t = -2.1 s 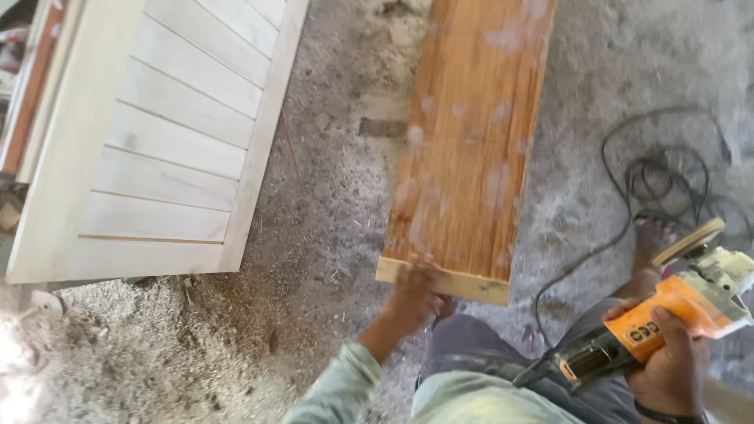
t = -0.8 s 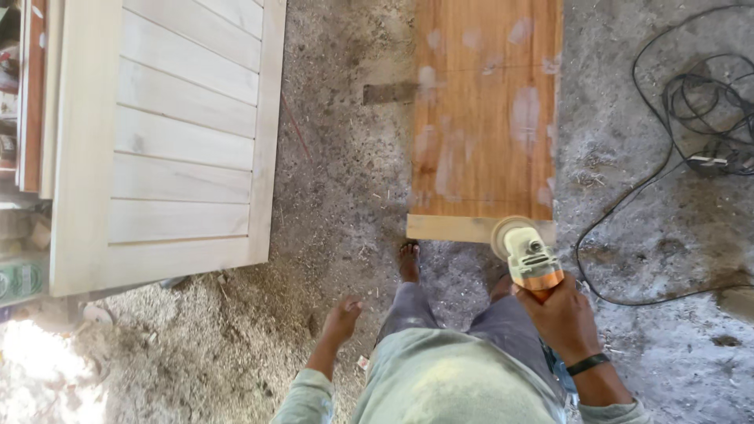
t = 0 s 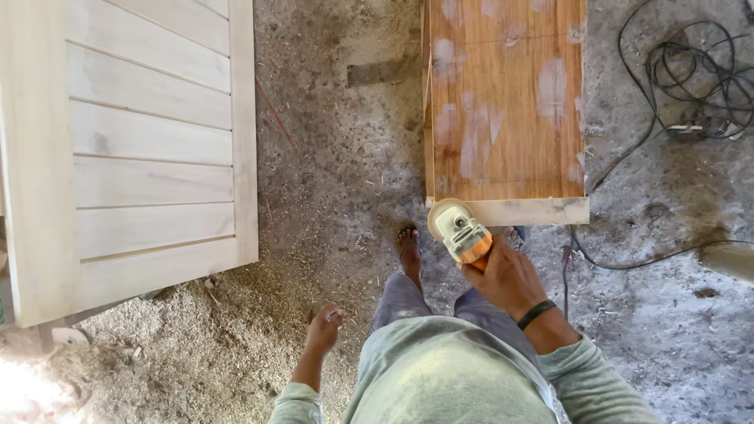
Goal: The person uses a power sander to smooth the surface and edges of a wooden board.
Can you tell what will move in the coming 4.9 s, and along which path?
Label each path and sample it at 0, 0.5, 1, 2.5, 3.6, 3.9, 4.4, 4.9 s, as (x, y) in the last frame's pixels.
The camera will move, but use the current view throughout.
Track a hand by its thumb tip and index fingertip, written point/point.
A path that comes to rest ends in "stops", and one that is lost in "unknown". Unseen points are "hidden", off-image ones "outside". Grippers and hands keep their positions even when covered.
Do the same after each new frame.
orange and white power sander: (472, 247) (480, 191) (542, 140) (474, 95) (606, 112) (594, 136) (584, 175) (542, 185)
left hand: (341, 311)/(337, 305) (327, 275)/(320, 269) (397, 180)/(400, 136) (367, 161)/(354, 123) (448, 172)/(432, 135) (571, 225)/(546, 186) (641, 238)/(583, 192) (593, 249)/(574, 212)
right hand: (461, 264)/(483, 239) (465, 207)/(493, 189) (518, 152)/(553, 145) (466, 111)/(492, 98) (579, 125)/(619, 108) (574, 153)/(611, 134) (559, 193)/(597, 169) (518, 202)/(556, 181)

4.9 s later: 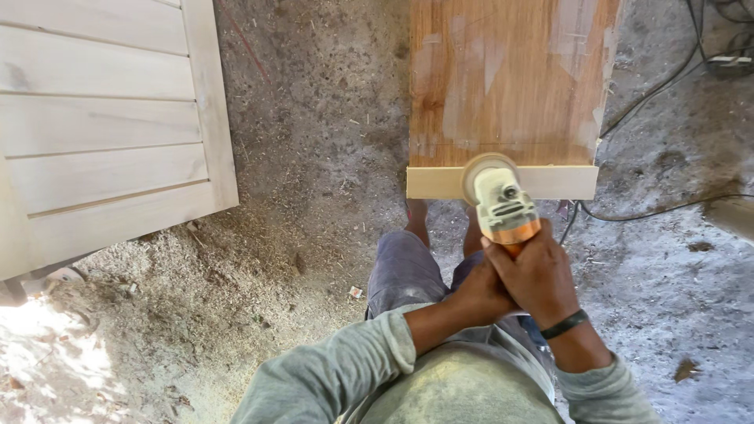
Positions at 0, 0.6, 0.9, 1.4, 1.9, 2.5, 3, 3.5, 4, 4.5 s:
orange and white power sander: (512, 230) (472, 217) (530, 198) (620, 149) (712, 52) (468, 58) (435, 96) (481, 21) outside outside
left hand: (536, 305)/(531, 263) (513, 293)/(508, 256) (575, 269)/(567, 232) (671, 220)/(652, 186) outside/(732, 94) (566, 77)/(521, 74) (522, 92)/(473, 94) (582, 6)/(531, 11) outside outside/(497, 22)
right hand: (485, 242)/(527, 231) (459, 231)/(494, 213) (513, 213)/(552, 191) (602, 164)/(643, 141) (674, 70)/(737, 45) (458, 83)/(482, 46) (428, 116)/(443, 84) (469, 48)/(486, 7) outside (458, 17)/outside

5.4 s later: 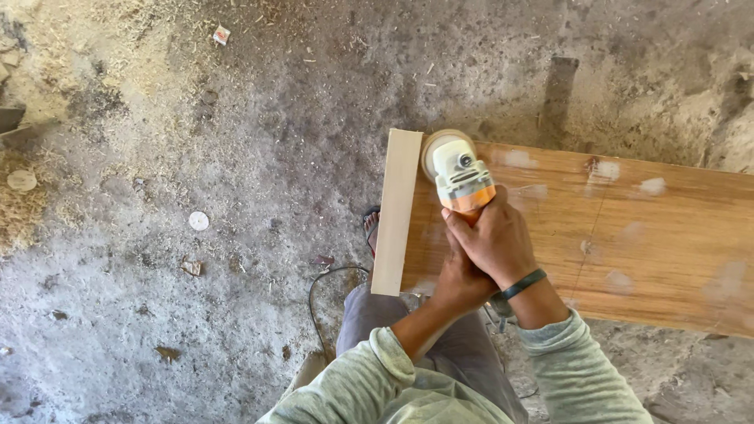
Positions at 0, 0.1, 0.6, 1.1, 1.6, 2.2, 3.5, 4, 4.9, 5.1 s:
orange and white power sander: (469, 199) (466, 203) (516, 212) (591, 223) (683, 248) outside (601, 219) (503, 182) (477, 213) (471, 241)
left hand: (510, 265)/(462, 217) (512, 266)/(465, 218) (557, 283)/(514, 227) (628, 302)/(592, 240) (701, 332)/(654, 262) (734, 333)/(703, 257) (614, 305)/(570, 235) (520, 261)/(480, 201) (489, 299)/(457, 233) (483, 321)/(457, 257)
right hand: (448, 211)/(484, 199) (447, 217)/(482, 205) (496, 226)/(532, 216) (567, 235)/(605, 227) (657, 251)/(695, 245) (735, 237)/(753, 237) (574, 220)/(602, 217) (478, 186)/(520, 181) (450, 219)/(491, 221) (446, 243)/(483, 244)

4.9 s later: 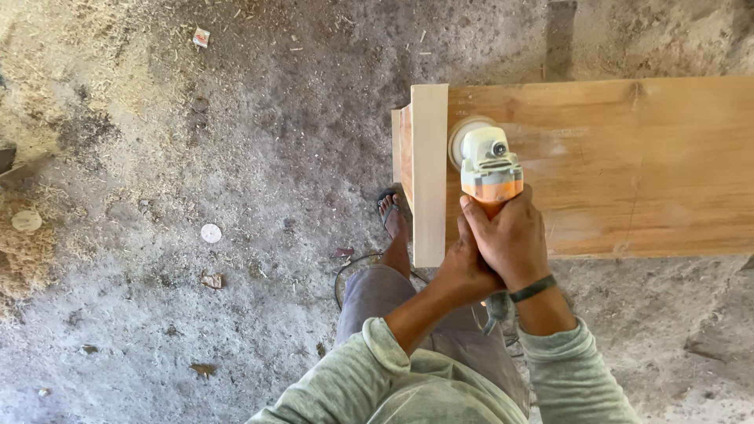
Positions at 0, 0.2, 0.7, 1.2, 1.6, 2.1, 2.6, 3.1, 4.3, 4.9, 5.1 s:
orange and white power sander: (492, 190) (491, 218) (493, 272) (503, 291) (500, 273) (491, 311) (538, 308) (548, 291) (576, 286) (649, 287) (695, 284)
left hand: (518, 275)/(473, 212) (515, 298)/(477, 236) (517, 347)/(501, 297) (529, 365)/(521, 322) (530, 345)/(517, 301) (532, 376)/(520, 338) (582, 378)/(575, 345) (595, 352)/(583, 324) (631, 353)/(619, 321) (690, 368)/(672, 325) (706, 362)/(684, 316)
right hand: (466, 200)/(508, 195) (465, 226)/(503, 220) (469, 278)/(505, 272) (484, 301)/(515, 292) (483, 285)/(515, 273) (480, 327)/(512, 309) (525, 327)/(556, 308) (533, 309)/(562, 294) (566, 306)/(595, 281) (636, 300)/(668, 287) (679, 290)/(710, 281)

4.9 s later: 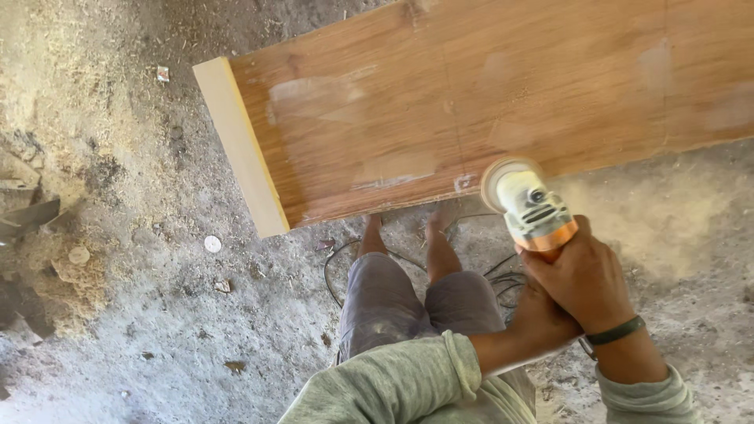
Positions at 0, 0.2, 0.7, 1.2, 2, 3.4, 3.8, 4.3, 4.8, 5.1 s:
orange and white power sander: (548, 237) (607, 225) (622, 206) (522, 216) (411, 215) (503, 212) (580, 197) (677, 192) (550, 203) (483, 223)
left hand: (604, 322)/(588, 276) (634, 314)/(613, 265) (626, 301)/(584, 231) (541, 301)/(507, 234) (443, 287)/(413, 232) (571, 274)/(551, 241) (639, 267)/(622, 241) (670, 290)/(622, 215) (569, 290)/(538, 222) (526, 293)/(515, 255)
right hand: (524, 252)/(564, 233) (574, 234)/(619, 219) (588, 205)/(625, 193) (491, 218)/(530, 210) (383, 225)/(423, 214) (484, 231)/(516, 206) (555, 216)/(596, 197) (636, 193)/(658, 189) (518, 208)/(550, 199) (465, 235)/(496, 219)

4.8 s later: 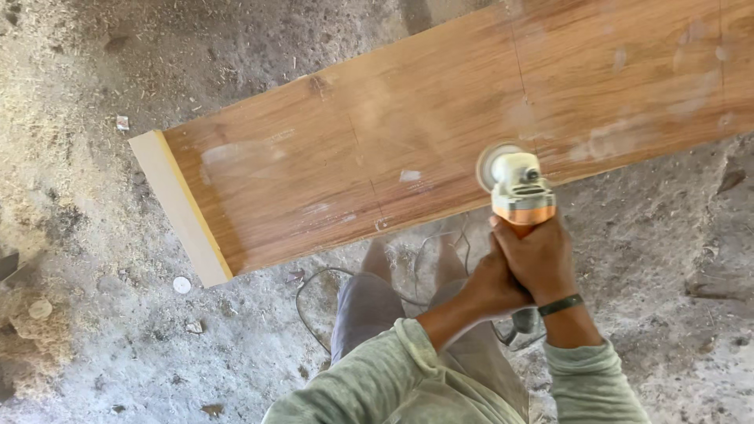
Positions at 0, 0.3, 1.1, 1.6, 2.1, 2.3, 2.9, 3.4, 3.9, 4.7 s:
orange and white power sander: (524, 213) (462, 237) (653, 203) (666, 164) (563, 185) (507, 191) (516, 193) (614, 168) (459, 202) (293, 244)
left hand: (550, 298)/(516, 232) (509, 304)/(495, 267) (686, 286)/(669, 247) (680, 257)/(629, 194) (590, 274)/(549, 208) (540, 273)/(521, 213) (577, 261)/(562, 229) (633, 259)/(585, 196) (502, 276)/(459, 219) (346, 290)/(331, 259)
right hand: (494, 221)/(524, 209) (445, 250)/(474, 232) (625, 216)/(663, 200) (632, 173)/(662, 167) (531, 193)/(558, 186) (481, 201)/(517, 187) (494, 211)/(531, 188) (576, 175)/(608, 163) (429, 216)/(469, 201) (276, 264)/(303, 239)

